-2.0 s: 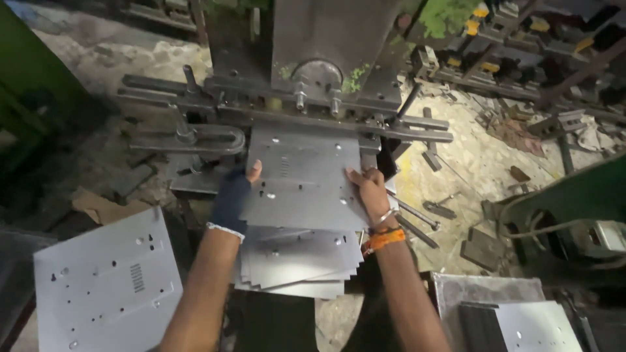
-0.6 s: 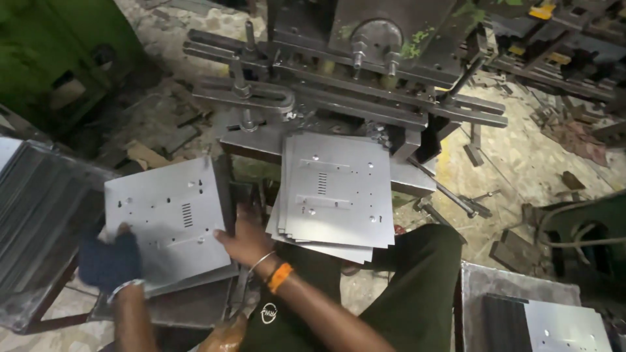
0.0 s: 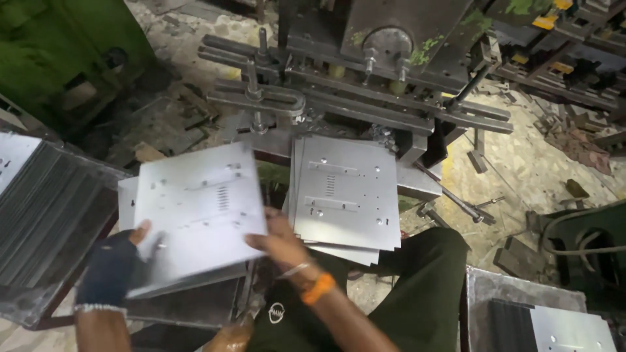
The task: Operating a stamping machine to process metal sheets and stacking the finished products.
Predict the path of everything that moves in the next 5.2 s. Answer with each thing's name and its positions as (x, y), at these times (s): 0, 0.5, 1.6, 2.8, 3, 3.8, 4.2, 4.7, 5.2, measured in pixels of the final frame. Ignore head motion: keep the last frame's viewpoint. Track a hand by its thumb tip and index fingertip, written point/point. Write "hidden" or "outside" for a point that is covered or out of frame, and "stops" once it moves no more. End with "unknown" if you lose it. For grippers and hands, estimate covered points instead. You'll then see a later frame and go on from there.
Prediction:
perforated metal sheet: (199, 210) (365, 163) (367, 143) (385, 159) (381, 149) (375, 146) (404, 191) stops
perforated metal sheet: (127, 196) (127, 196) (127, 196) (127, 196) (127, 196) (127, 196) (127, 196) (180, 226) (302, 204)
left hand: (189, 232)/(173, 214) (328, 170)/(324, 161) (316, 136)/(311, 134) (330, 155)/(325, 161) (325, 130)/(320, 141) (319, 128)/(310, 124) (237, 177)/(229, 169) (128, 243)/(121, 266) (263, 224)/(253, 202)
right hand: (245, 238)/(246, 215) (401, 178)/(414, 176) (392, 146)/(393, 141) (410, 166)/(411, 160) (412, 154)/(410, 165) (401, 149)/(402, 153) (370, 170)/(371, 153) (210, 250)/(237, 234) (348, 230)/(345, 221)

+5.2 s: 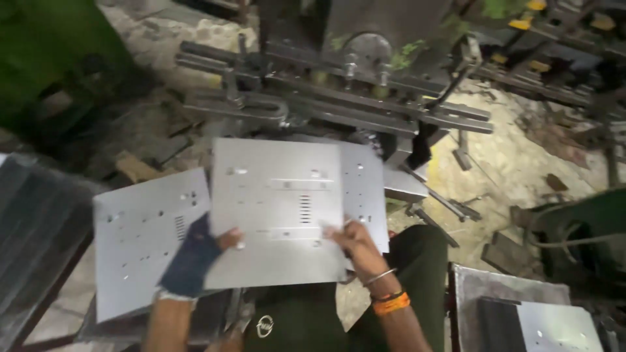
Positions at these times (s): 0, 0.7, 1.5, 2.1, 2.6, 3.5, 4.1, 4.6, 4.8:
perforated metal sheet: (279, 210) (338, 150) (340, 150) (324, 211) (345, 171) (341, 151) (334, 223) stops
perforated metal sheet: (147, 238) (147, 238) (147, 238) (147, 238) (147, 238) (147, 238) (147, 238) (159, 229) (178, 222)
left hand: (241, 232)/(230, 209) (300, 138)/(294, 145) (302, 136)/(299, 141) (280, 186)/(291, 183) (305, 181)/(313, 190) (299, 145)/(305, 144) (173, 207)/(162, 199) (128, 265)/(110, 265) (167, 250)/(153, 241)
right hand: (327, 235)/(325, 225) (381, 152)/(378, 152) (382, 150)/(381, 155) (327, 184)/(324, 136) (391, 171)/(392, 174) (384, 153)/(381, 150) (308, 202)/(294, 185) (188, 253)/(206, 234) (230, 245)/(228, 226)

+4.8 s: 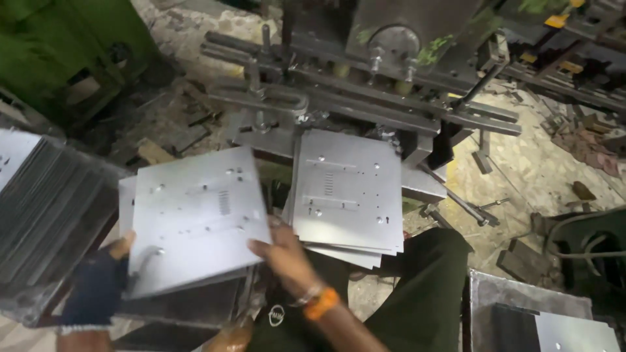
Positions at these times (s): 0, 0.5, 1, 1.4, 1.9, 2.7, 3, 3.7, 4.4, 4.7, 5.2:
perforated metal sheet: (199, 216) (367, 160) (365, 148) (368, 148) (363, 201) (370, 151) (371, 143) (358, 205) stops
perforated metal sheet: (127, 196) (127, 196) (127, 196) (127, 196) (127, 196) (127, 196) (127, 196) (127, 196) (178, 224) (258, 213) (363, 149)
left hand: (186, 242)/(174, 233) (331, 164)/(324, 157) (324, 135)/(315, 134) (320, 131)/(322, 141) (284, 160)/(333, 181) (328, 135)/(306, 131) (326, 128)/(310, 113) (274, 160)/(270, 154) (165, 241)/(140, 230) (215, 241)/(206, 208) (327, 143)/(326, 149)
right hand: (248, 242)/(246, 223) (405, 177)/(406, 171) (400, 158)/(401, 159) (393, 159)/(402, 160) (342, 187)/(347, 141) (409, 159)/(408, 159) (404, 155)/(400, 153) (398, 171)/(417, 156) (210, 245)/(225, 224) (307, 253)/(308, 227) (406, 156)/(407, 169)

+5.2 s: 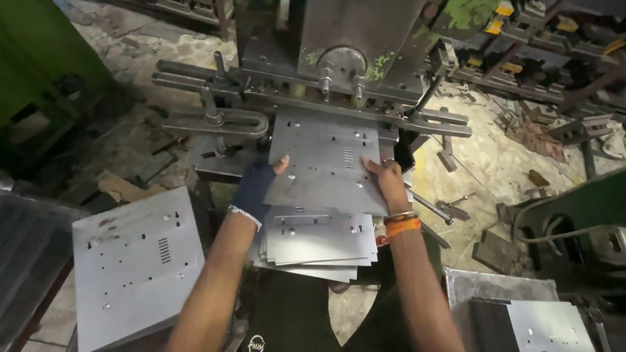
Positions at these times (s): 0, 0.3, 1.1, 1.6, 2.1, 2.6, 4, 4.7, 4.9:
perforated metal sheet: (325, 161) (320, 164) (309, 226) (329, 189) (324, 164) (320, 162) (317, 228) stops
stained perforated metal sheet: (138, 260) (138, 260) (138, 260) (138, 260) (138, 260) (138, 260) (137, 258) (259, 214) (318, 183)
left hand: (287, 160)/(289, 165) (279, 158)/(273, 167) (237, 175)/(288, 178) (291, 185)/(297, 185) (286, 148)/(275, 137) (282, 145)/(271, 140) (94, 307)/(83, 308) (216, 227)/(211, 203) (281, 191)/(277, 180)
right hand: (368, 164)/(372, 177) (361, 160)/(368, 169) (310, 191)/(305, 152) (363, 188)/(372, 177) (364, 156)/(366, 162) (360, 154)/(364, 151) (184, 280)/(189, 254) (301, 225)/(305, 206) (360, 191)/(362, 186)

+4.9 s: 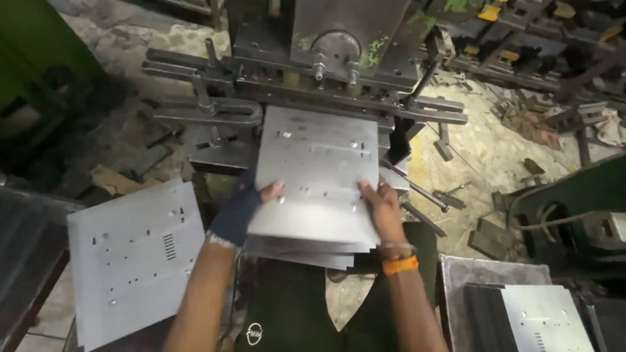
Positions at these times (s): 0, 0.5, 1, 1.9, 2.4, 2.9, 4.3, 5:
stained perforated metal sheet: (317, 174) (319, 153) (316, 151) (325, 203) (327, 152) (320, 146) (314, 206) (314, 206)
perforated metal sheet: (140, 257) (140, 257) (140, 257) (140, 257) (140, 257) (140, 257) (121, 272) (297, 197)
left hand: (280, 183)/(275, 172) (278, 144)/(274, 144) (274, 142)/(271, 140) (280, 193)/(288, 187) (289, 143)/(281, 149) (275, 132)/(268, 131) (88, 273)/(95, 296) (246, 205)/(249, 173)
right hand: (360, 182)/(363, 176) (359, 154)/(366, 159) (358, 150)/(361, 152) (306, 196)/(303, 150) (375, 155)/(371, 146) (361, 150)/(359, 143) (176, 275)/(192, 250) (346, 202)/(347, 185)

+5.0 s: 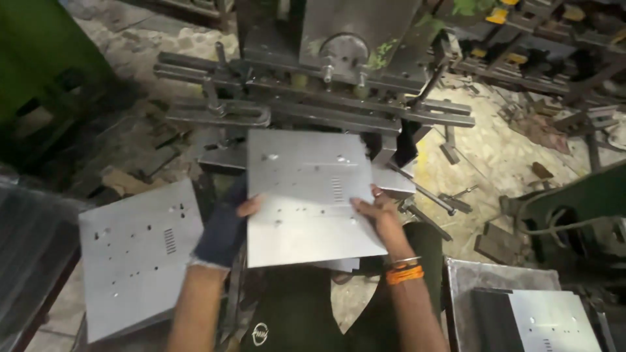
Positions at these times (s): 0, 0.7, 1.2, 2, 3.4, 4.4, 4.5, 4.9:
perforated metal sheet: (311, 196) (325, 153) (326, 153) (328, 202) (329, 152) (321, 188) stops
perforated metal sheet: (142, 251) (142, 251) (142, 251) (142, 251) (142, 251) (151, 247) (151, 247) (155, 242)
left hand: (259, 202)/(262, 172) (290, 136)/(277, 125) (288, 138)/(285, 143) (290, 201)/(296, 204) (291, 134)/(283, 132) (126, 270)/(86, 280) (121, 268)/(77, 281) (112, 254)/(107, 282)
right hand: (356, 204)/(357, 187) (369, 156)/(369, 158) (368, 155)/(371, 154) (312, 195)/(321, 167) (371, 144)/(371, 138) (202, 269)/(217, 240) (202, 268)/(217, 239) (193, 270)/(212, 235)

